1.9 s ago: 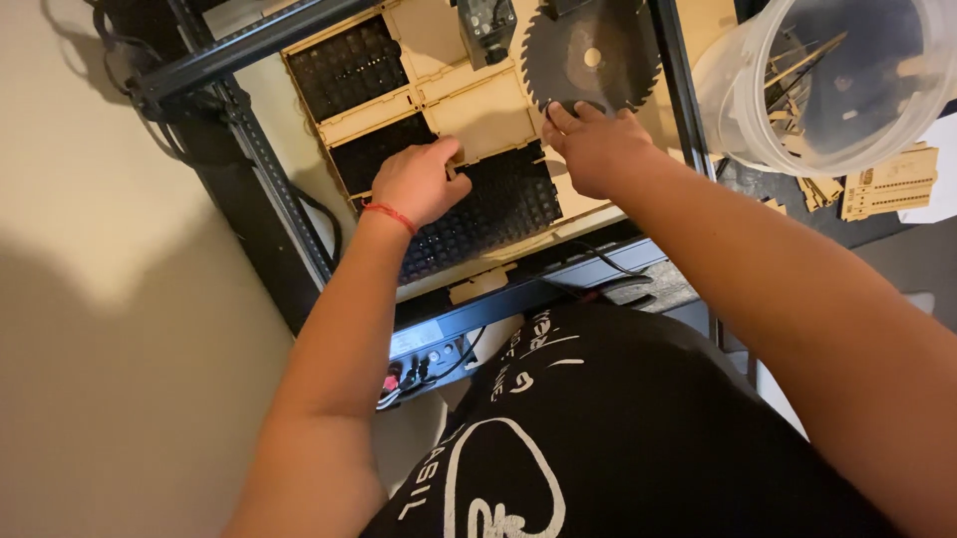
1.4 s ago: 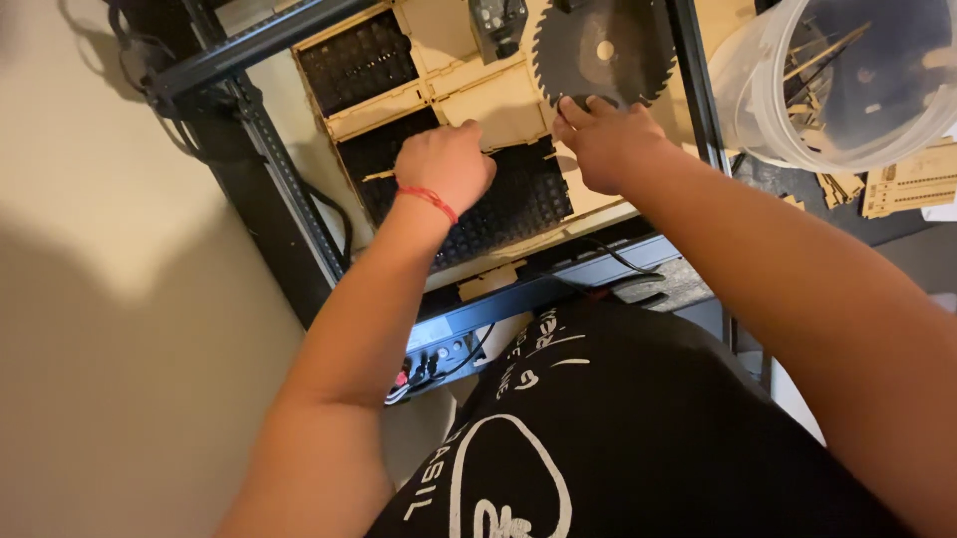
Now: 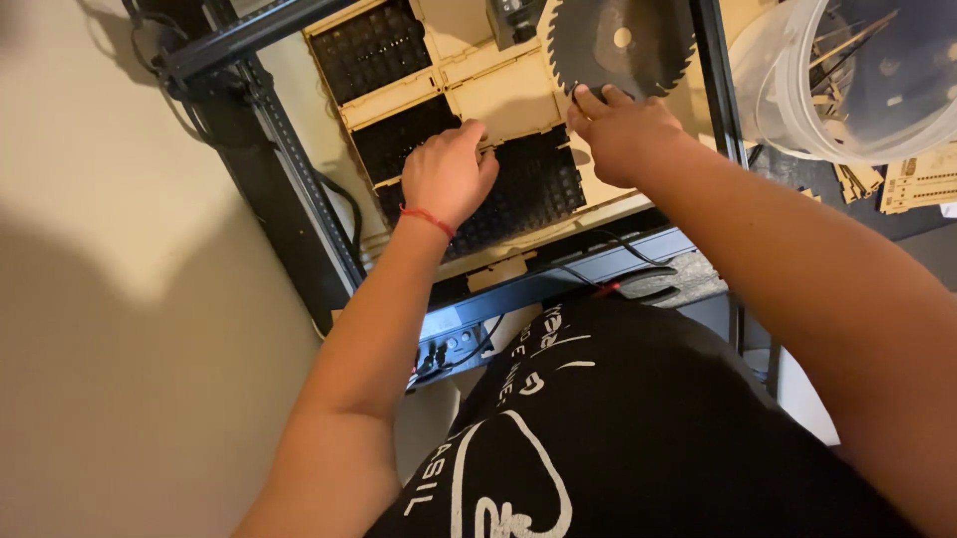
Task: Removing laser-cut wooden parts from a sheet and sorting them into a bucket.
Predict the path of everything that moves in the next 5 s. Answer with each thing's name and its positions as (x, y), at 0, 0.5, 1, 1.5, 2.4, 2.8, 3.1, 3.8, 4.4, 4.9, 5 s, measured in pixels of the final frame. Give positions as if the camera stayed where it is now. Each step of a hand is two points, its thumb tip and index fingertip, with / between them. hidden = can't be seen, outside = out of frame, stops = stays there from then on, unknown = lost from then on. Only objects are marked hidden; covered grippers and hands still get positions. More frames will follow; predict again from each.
narrow notched wooden slat: (390, 97) (390, 97) (409, 91) (418, 80) (404, 86) (380, 94) (448, 190) (805, 338) hidden hidden hidden
thin wooden scrap strip: (392, 181) (430, 175) (430, 175) (430, 175) (430, 175) (430, 175) (430, 175) (430, 175) (430, 175) (430, 175) (446, 169)
left hand: (489, 156)/(475, 149) (406, 106)/(383, 81) (393, 115)/(380, 96) (438, 80)/(391, 109) (422, 104)/(398, 97) (400, 106)/(394, 82) (399, 123)/(464, 135) (701, 311)/(713, 255) (499, 189)/(490, 150) (543, 149)/(528, 128) (544, 143)/(528, 126)
right hand: (606, 154)/(567, 110) (608, 153)/(569, 112) (607, 154)/(571, 113) (610, 153)/(569, 115) (610, 154)/(569, 113) (607, 153)/(569, 111) (602, 161)/(573, 109) (754, 294)/(756, 281) (815, 240)/(811, 221) (590, 164)/(599, 140) (588, 166)/(597, 138)

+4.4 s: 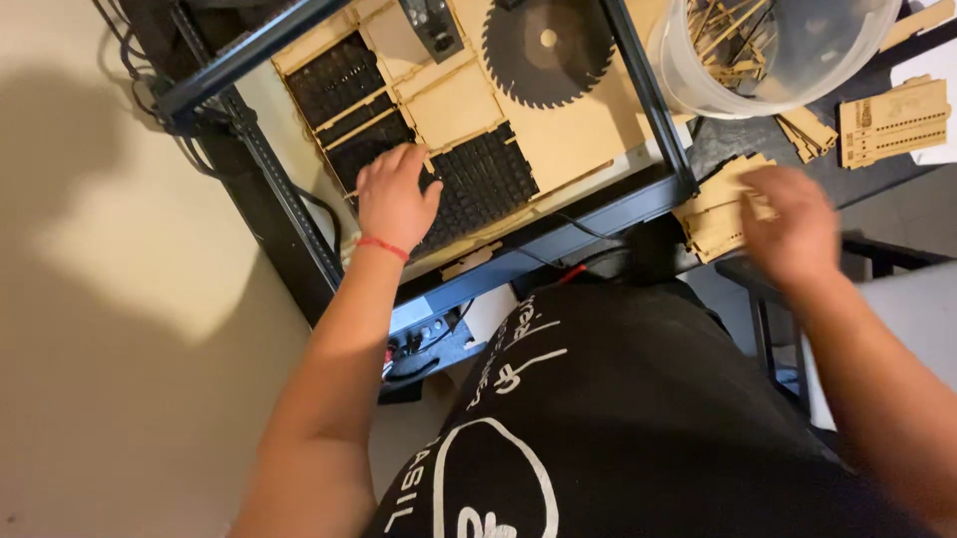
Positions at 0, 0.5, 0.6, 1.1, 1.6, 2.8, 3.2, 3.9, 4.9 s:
thin wooden scrap strip: (428, 161) (428, 161) (376, 162) (342, 116) hidden outside (884, 42) hidden hidden
branched wooden scrap frame: (353, 112) (353, 112) (353, 112) (353, 112) (353, 112) (353, 112) (353, 112) (353, 112) (380, 101)
left hand: (439, 182)/(427, 148) (487, 147)/(473, 130) (488, 141)/(472, 128) (464, 170)/(444, 163) (412, 153)/(404, 161) (834, 21)/(796, 41) (771, 21)/(758, 48) (607, 25)/outside (392, 144)/(367, 118)
right hand: (744, 196)/(737, 178) (538, 157)/(545, 134) (538, 159)/(544, 133) (538, 155)/(544, 140) (538, 153)/(544, 136) (779, 63)/(757, 101) (837, 38)/(791, 47) outside (544, 213)/(535, 154)

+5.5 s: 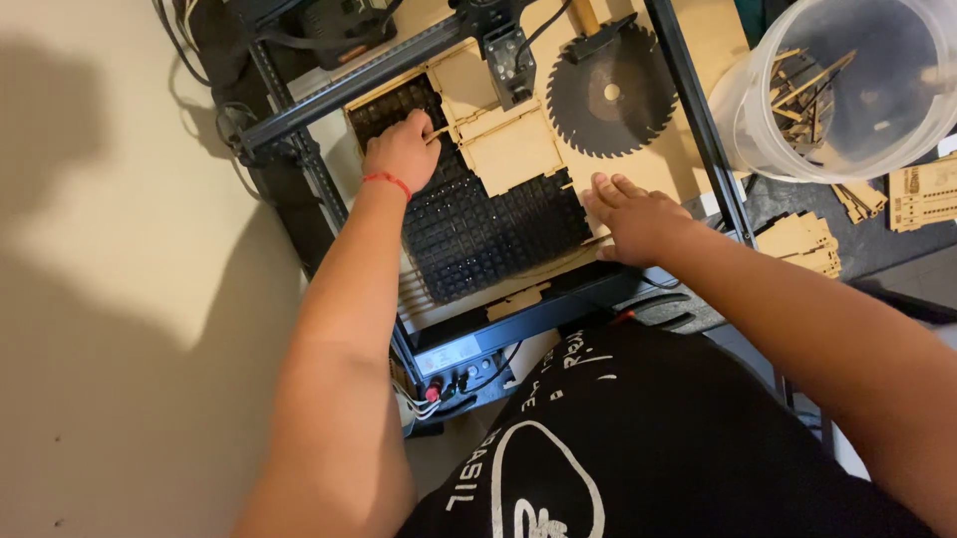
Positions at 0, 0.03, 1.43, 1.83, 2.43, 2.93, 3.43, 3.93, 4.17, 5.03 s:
branched wooden scrap frame: (440, 133) (440, 131) (460, 117) (371, 123) (455, 120) (416, 186) (380, 149) (520, 247) (656, 265) outside
left hand: (436, 142)/(427, 140) (438, 138)/(428, 140) (464, 108)/(436, 122) (450, 109)/(440, 107) (455, 128)/(456, 113) (425, 83)/(406, 113) (368, 146)/(375, 170) (387, 202)/(442, 209) (558, 181)/(596, 208) outside
right hand: (596, 256)/(587, 197) (596, 256)/(587, 196) (604, 255)/(586, 193) (604, 254)/(585, 193) (605, 254)/(584, 190) (604, 255)/(585, 191) (602, 252)/(588, 194) (586, 217)/(565, 184) (643, 191)/(614, 186) outside/(953, 119)

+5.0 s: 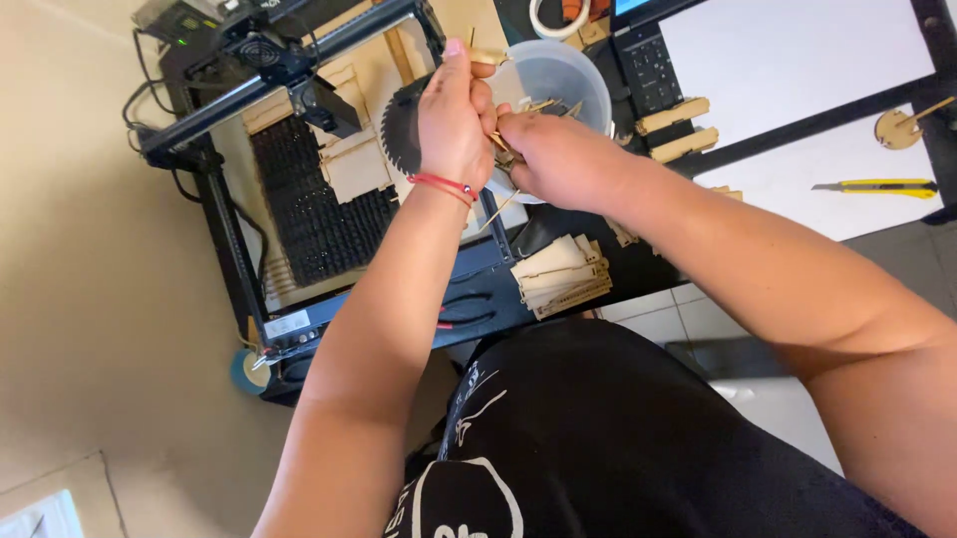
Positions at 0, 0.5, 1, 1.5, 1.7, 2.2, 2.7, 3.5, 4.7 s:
branched wooden scrap frame: (501, 139) (516, 108) (520, 126) hidden hidden hidden hidden hidden hidden
rectangular wooden panel: (356, 170) (356, 170) (356, 170) (356, 170) (356, 170) (356, 170) (356, 167) (339, 191) (407, 237)
left hand: (448, 44)/(487, 74) (509, 34)/(522, 76) (494, 78)/(518, 90) (446, 98)/(471, 126) (336, 157)/(348, 157) (353, 196)/(353, 197) (341, 184)/(343, 184) (322, 189)/(330, 192) (316, 233)/(332, 220)
right hand: (522, 169)/(511, 150) (549, 141)/(542, 135) (563, 99)/(534, 93) (547, 122)/(532, 95) (536, 151)/(514, 129) (415, 254)/(403, 232) (406, 196)/(396, 157) (402, 186)/(399, 166) (445, 244)/(447, 215)

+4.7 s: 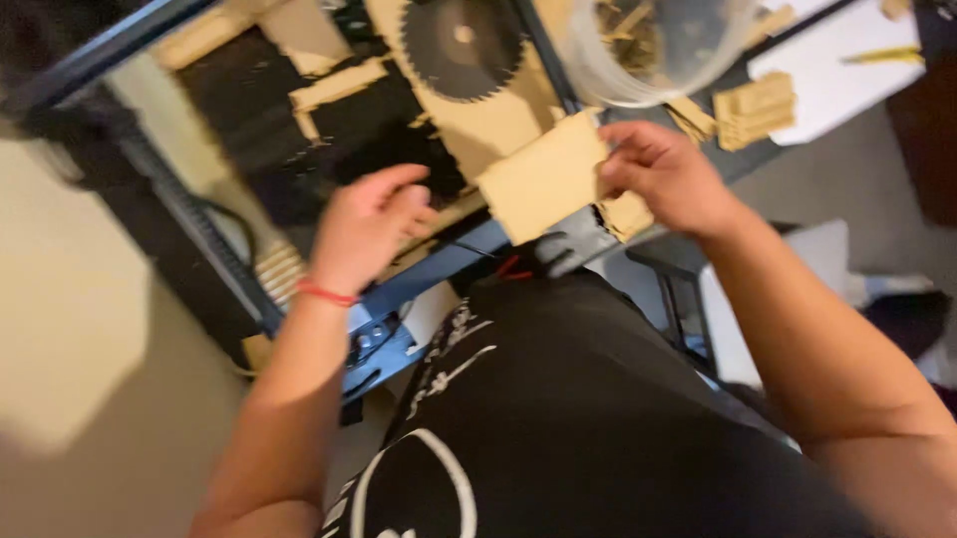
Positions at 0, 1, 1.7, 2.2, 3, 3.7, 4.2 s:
rectangular wooden panel: (544, 176) (653, 187) stops
narrow notched wooden slat: (339, 85) (352, 91) (444, 96) (612, 18) outside (511, 106) (636, 208)
left hand: (422, 195)/(422, 174) (325, 122)/(312, 92) (440, 167)/(430, 150) (626, 50)/(620, 24) outside (525, 123)/(522, 105) (616, 209)/(629, 190)
right hand: (603, 174)/(599, 137) (690, 197)/(687, 180) (520, 149)/(514, 128) (622, 47)/(634, 50) outside (763, 44)/(747, 11) (698, 202)/(689, 195)

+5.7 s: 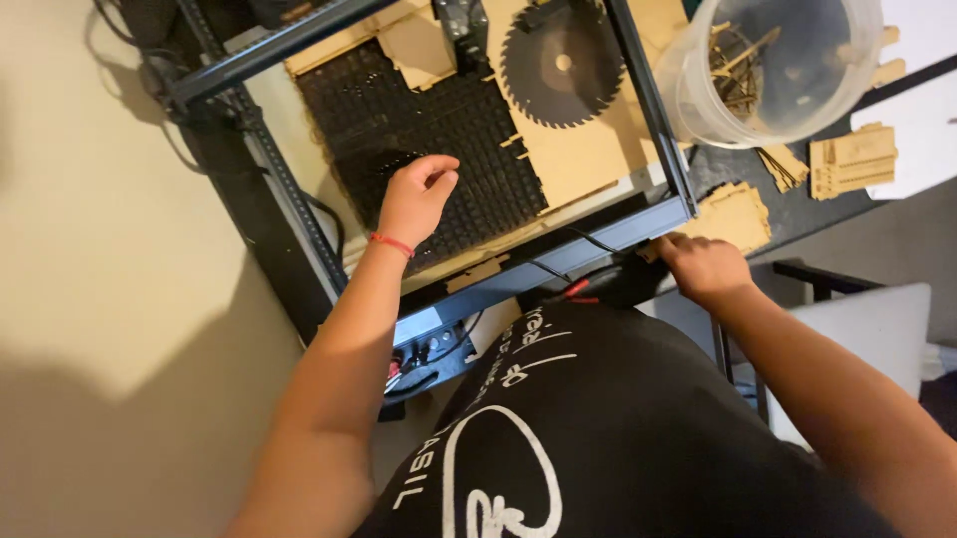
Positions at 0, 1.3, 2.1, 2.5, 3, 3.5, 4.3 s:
black laser head on its rail: (462, 27) (462, 27) outside outside outside stops
left hand: (454, 175)/(459, 163) (415, 92)/(409, 52) (491, 10)/outside (504, 4)/outside (384, 85)/(429, 30) (405, 93)/(435, 33) (415, 103)/(432, 59)
right hand: (681, 258)/(667, 244) (525, 111)/(515, 60) (535, 106)/(514, 58) (531, 108)/(510, 58) (543, 108)/(513, 61) stops

